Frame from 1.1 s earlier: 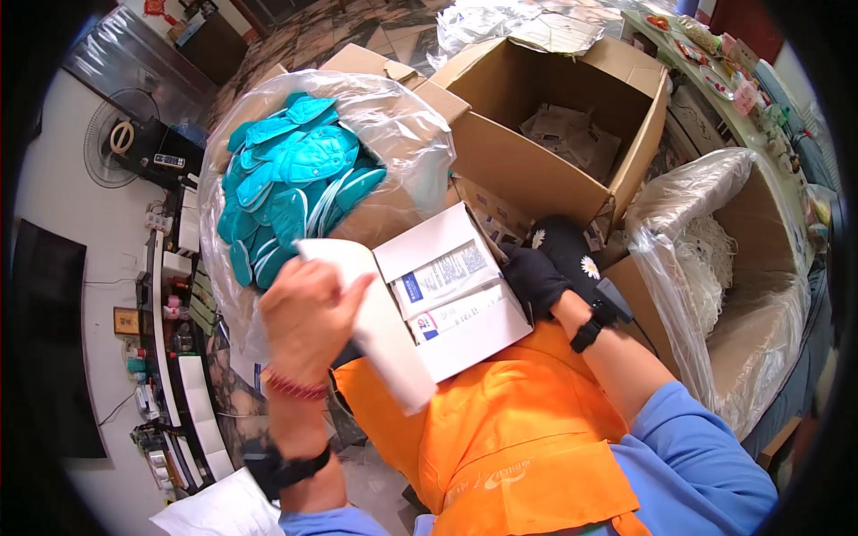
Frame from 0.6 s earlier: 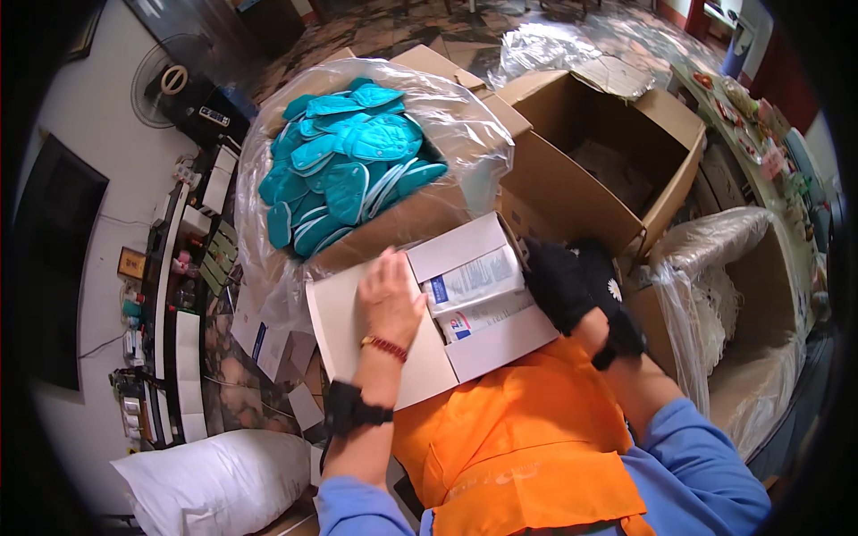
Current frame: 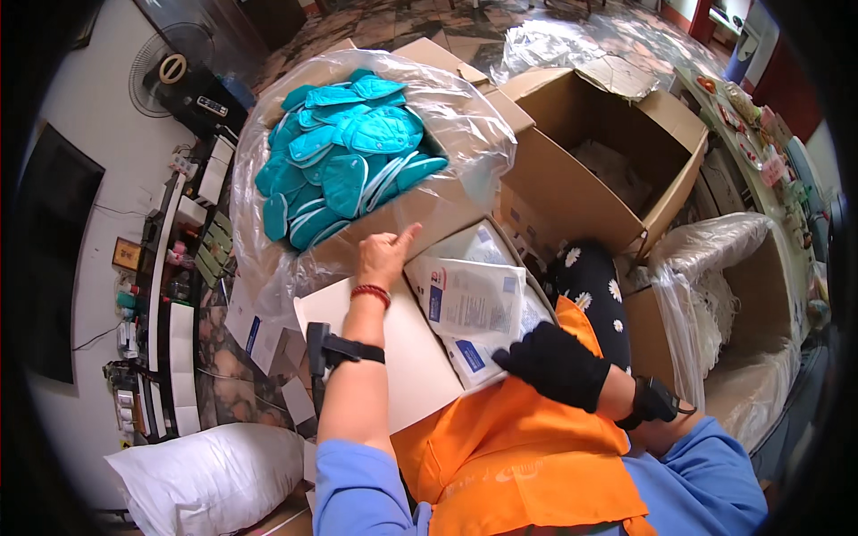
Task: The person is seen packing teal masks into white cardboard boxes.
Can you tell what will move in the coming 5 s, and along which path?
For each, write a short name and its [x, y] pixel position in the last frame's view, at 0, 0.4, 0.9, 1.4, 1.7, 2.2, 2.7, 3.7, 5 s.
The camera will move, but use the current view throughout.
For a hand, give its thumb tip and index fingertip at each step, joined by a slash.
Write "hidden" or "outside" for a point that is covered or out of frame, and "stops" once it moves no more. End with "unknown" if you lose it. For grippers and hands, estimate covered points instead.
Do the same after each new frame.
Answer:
white printed plastic mask packet: [469, 296] [469, 296] [467, 308] [472, 304] [465, 304] [462, 297] [482, 322] [490, 311] [508, 308]
left hand: [416, 229]/[400, 251] [406, 233]/[383, 226] [471, 287]/[431, 250] [461, 302]/[437, 264] [468, 310]/[455, 268] [450, 299]/[442, 293] [458, 289]/[452, 300] [449, 277]/[444, 291] [463, 294]/[480, 277]
right hand: [522, 372]/[507, 358] [499, 408]/[483, 387] [479, 351]/[463, 309] [495, 315]/[476, 262] [490, 301]/[465, 257] [477, 297]/[473, 271] [466, 307]/[476, 299] [491, 350]/[510, 346] [534, 268]/[538, 239]

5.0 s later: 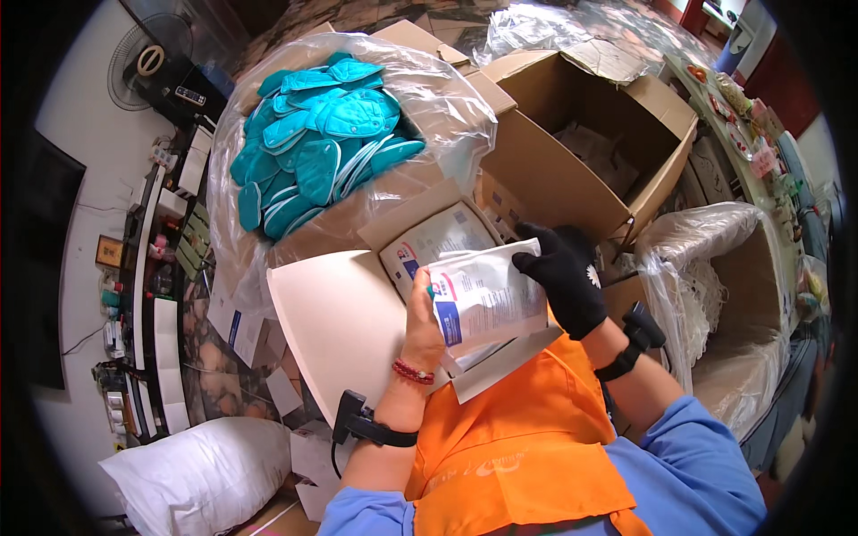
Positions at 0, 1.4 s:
white printed plastic mask packet: [488, 295] [465, 306]
left hand: [440, 281]/[458, 264] [457, 322]/[430, 303]
right hand: [515, 254]/[518, 224] [477, 305]/[465, 278]

